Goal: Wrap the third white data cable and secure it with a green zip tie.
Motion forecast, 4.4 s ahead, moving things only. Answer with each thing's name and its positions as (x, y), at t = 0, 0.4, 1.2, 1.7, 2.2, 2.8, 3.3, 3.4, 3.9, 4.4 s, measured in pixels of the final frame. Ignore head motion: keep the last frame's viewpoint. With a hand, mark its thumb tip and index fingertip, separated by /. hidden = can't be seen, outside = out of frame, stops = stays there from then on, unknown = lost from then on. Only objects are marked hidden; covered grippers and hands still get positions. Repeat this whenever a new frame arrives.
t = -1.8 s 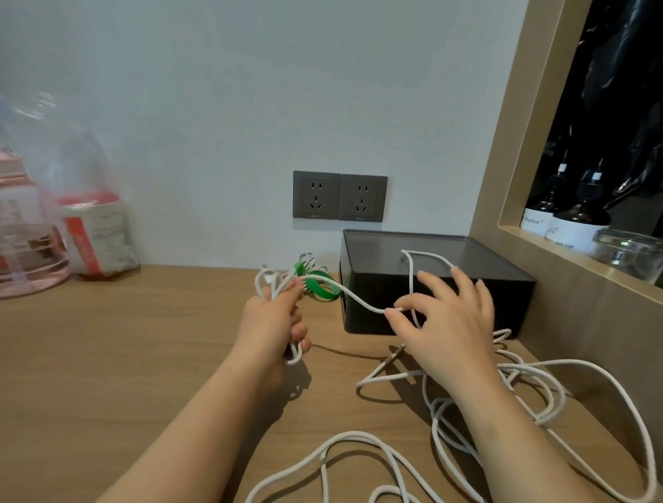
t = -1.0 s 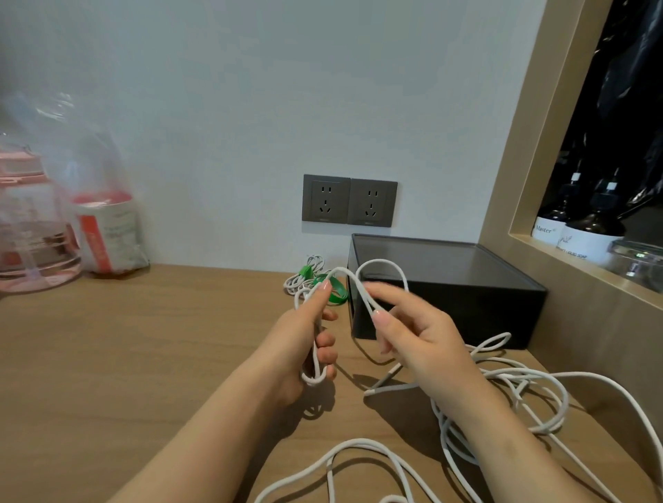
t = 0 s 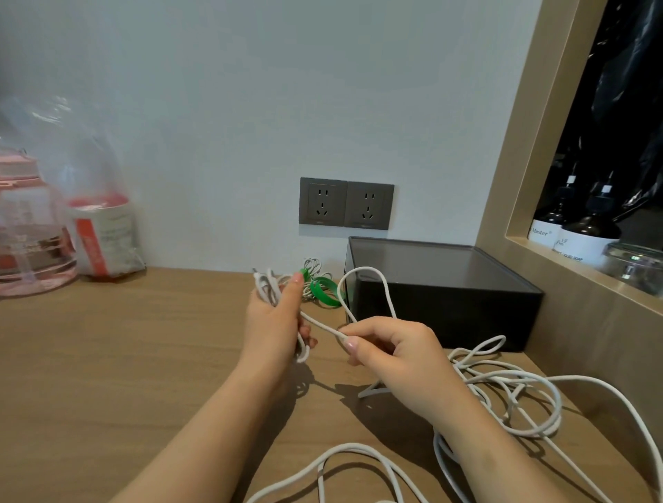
white data cable: (302, 313) (279, 313) (283, 348) (349, 315) (338, 323) (317, 304) (345, 334) (323, 312) (278, 305) (299, 301)
left hand: (299, 271)/(297, 288) (261, 268)/(269, 285) (268, 254)/(290, 284) (383, 345)/(359, 314) (361, 325)/(361, 341) (350, 310)/(332, 334) (375, 365)/(349, 374) (360, 332)/(338, 344) (297, 273)/(292, 297) (338, 297)/(328, 308)
right hand: (341, 336)/(329, 333) (344, 331)/(342, 342) (425, 291)/(414, 291) (430, 279)/(409, 285) (424, 288)/(411, 290) (414, 298)/(428, 248) (372, 326)/(367, 306) (399, 307)/(400, 313) (390, 297)/(383, 317) (388, 296)/(370, 285)

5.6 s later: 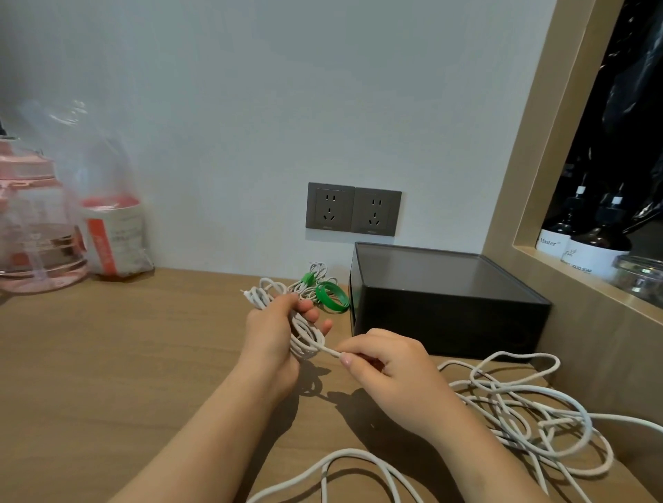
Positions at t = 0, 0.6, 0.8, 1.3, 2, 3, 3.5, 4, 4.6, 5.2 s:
white data cable: (300, 330) (281, 338) (284, 288) (319, 309) (312, 305) (304, 302) (314, 300) (297, 329) (305, 335) (287, 330)
left hand: (297, 291)/(306, 302) (301, 277)/(281, 292) (311, 285)/(292, 293) (358, 325)/(342, 326) (327, 314)/(334, 306) (326, 305)/(304, 338) (320, 280)/(311, 331) (320, 267)/(324, 307) (315, 288)/(312, 301) (283, 268)/(293, 287)
right hand: (337, 348)/(320, 347) (410, 318)/(403, 318) (392, 323)/(383, 337) (371, 328)/(376, 340) (375, 321)/(369, 329) (399, 303)/(378, 317) (395, 306)/(379, 311) (355, 322)/(353, 325) (327, 346)/(305, 336) (379, 324)/(372, 321)

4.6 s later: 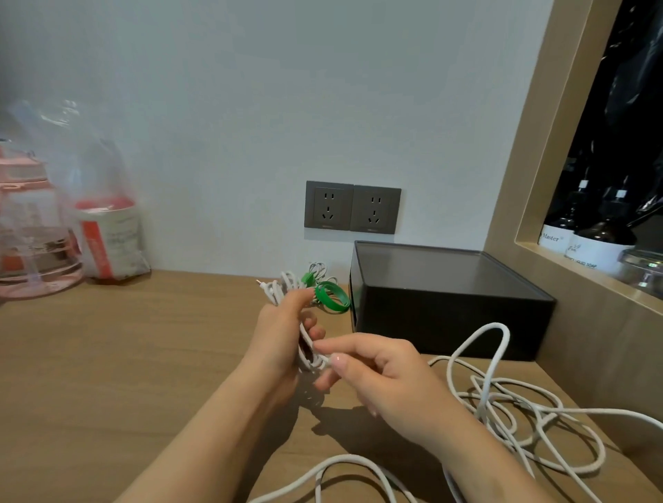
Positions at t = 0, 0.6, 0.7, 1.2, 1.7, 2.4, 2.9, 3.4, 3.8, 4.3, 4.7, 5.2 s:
white data cable: (305, 337) (286, 331) (280, 332) (287, 344) (284, 347) (284, 351) (326, 350) (345, 335) (328, 316) (271, 313) (294, 307) (291, 301)
left hand: (314, 288)/(312, 302) (282, 268)/(292, 288) (275, 265)/(285, 281) (291, 275)/(291, 290) (314, 282)/(294, 293) (309, 293)/(302, 303) (373, 338)/(363, 344) (379, 356)/(369, 358) (353, 324)/(349, 328) (289, 285)/(286, 296) (331, 292)/(310, 312) (334, 287)/(318, 302)
right hand: (328, 348)/(305, 338) (380, 324)/(374, 321) (403, 316)/(396, 317) (380, 336)/(362, 330) (385, 329)/(384, 338) (399, 315)/(407, 343) (397, 305)/(394, 311) (388, 305)/(389, 320) (381, 314)/(372, 306) (431, 302)/(425, 313) (425, 315)/(438, 282) (370, 320)/(376, 332)

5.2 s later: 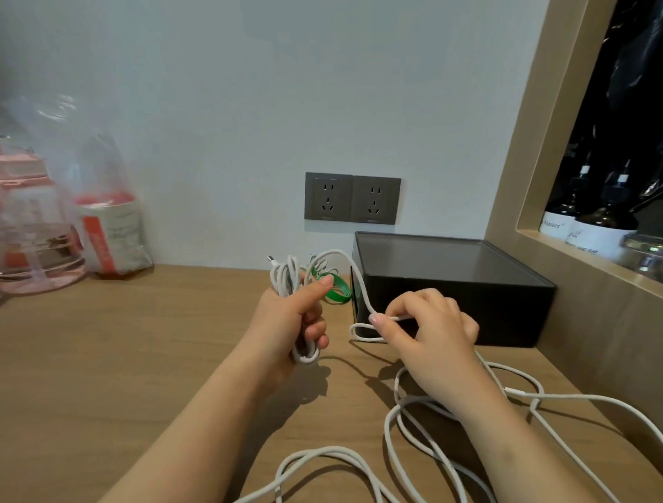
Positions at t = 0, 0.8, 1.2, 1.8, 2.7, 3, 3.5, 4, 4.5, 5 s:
white data cable: (292, 290) (299, 295) (299, 315) (282, 314) (314, 298) (338, 315) (339, 320) (304, 311) (296, 328) (311, 343)
left hand: (335, 276)/(319, 291) (332, 270)/(314, 277) (276, 261)/(307, 288) (259, 251)/(278, 278) (358, 307)/(346, 300) (381, 358)/(356, 330) (366, 336)/(351, 347) (328, 277)/(324, 300) (317, 267)/(314, 293) (313, 265)/(315, 283)
right hand: (371, 308)/(377, 320) (355, 336)/(332, 304) (333, 344)/(302, 322) (318, 346)/(337, 364) (433, 276)/(418, 289) (414, 278)/(407, 302) (420, 273)/(407, 287) (418, 284)/(417, 287) (398, 289)/(378, 291) (360, 308)/(354, 296)

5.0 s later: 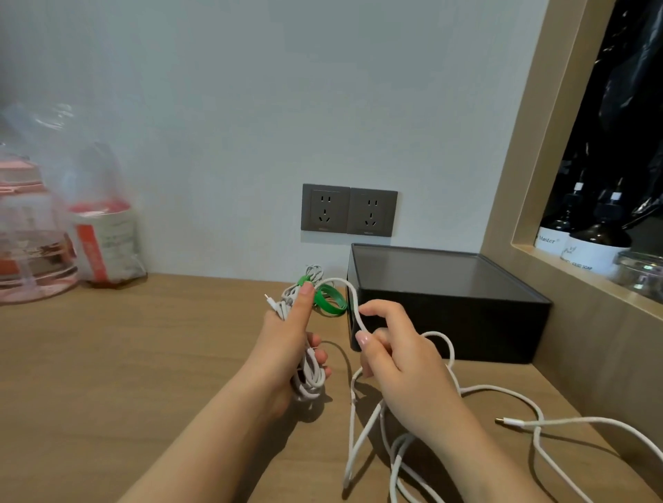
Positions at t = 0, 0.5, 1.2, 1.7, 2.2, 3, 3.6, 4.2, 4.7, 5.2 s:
white data cable: (305, 358) (300, 347) (283, 329) (275, 344) (276, 327) (289, 322) (317, 334) (319, 331) (306, 324) (302, 334)
left hand: (308, 278)/(310, 296) (308, 275)/(302, 290) (280, 284)/(278, 297) (284, 270)/(289, 274) (305, 285)/(296, 290) (301, 271)/(318, 292) (337, 295)/(345, 307) (333, 303)/(343, 315) (308, 294)/(268, 254) (282, 275)/(295, 292)
right hand: (354, 324)/(349, 311) (334, 350)/(306, 337) (324, 362)/(316, 352) (382, 334)/(386, 345) (356, 354)/(351, 301) (345, 370)/(343, 358) (320, 353)/(313, 345) (323, 363)/(323, 338) (305, 357)/(311, 342) (301, 360)/(304, 341)

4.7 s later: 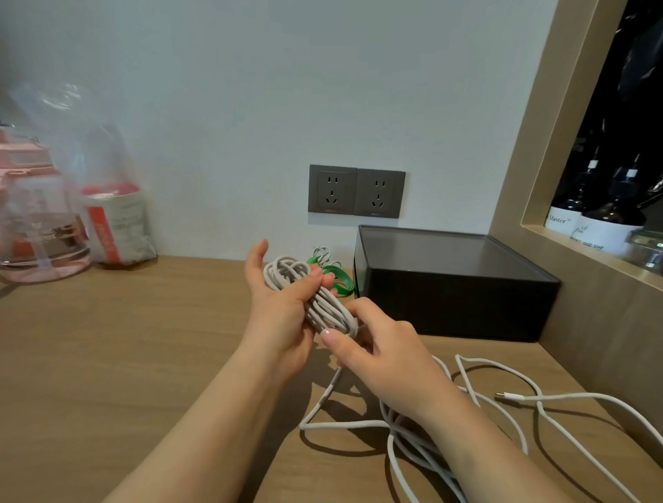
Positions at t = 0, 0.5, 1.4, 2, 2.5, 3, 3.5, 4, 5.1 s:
white data cable: (316, 301) (311, 311) (279, 300) (329, 294) (336, 298) (344, 307) (335, 302) (334, 300) (297, 308)
left hand: (317, 272)/(278, 234) (291, 254)/(305, 271) (283, 260)/(270, 275) (350, 307)/(346, 309) (357, 315)/(362, 311) (364, 323)/(362, 324) (361, 309)/(363, 314) (361, 309)/(358, 318) (319, 242)/(312, 272)
right hand: (316, 332)/(321, 317) (311, 335)/(314, 317) (373, 310)/(385, 327) (399, 279)/(376, 289) (403, 279)/(391, 286) (414, 271)/(401, 282) (421, 268)/(398, 270) (413, 274)/(395, 285) (375, 297)/(363, 294)

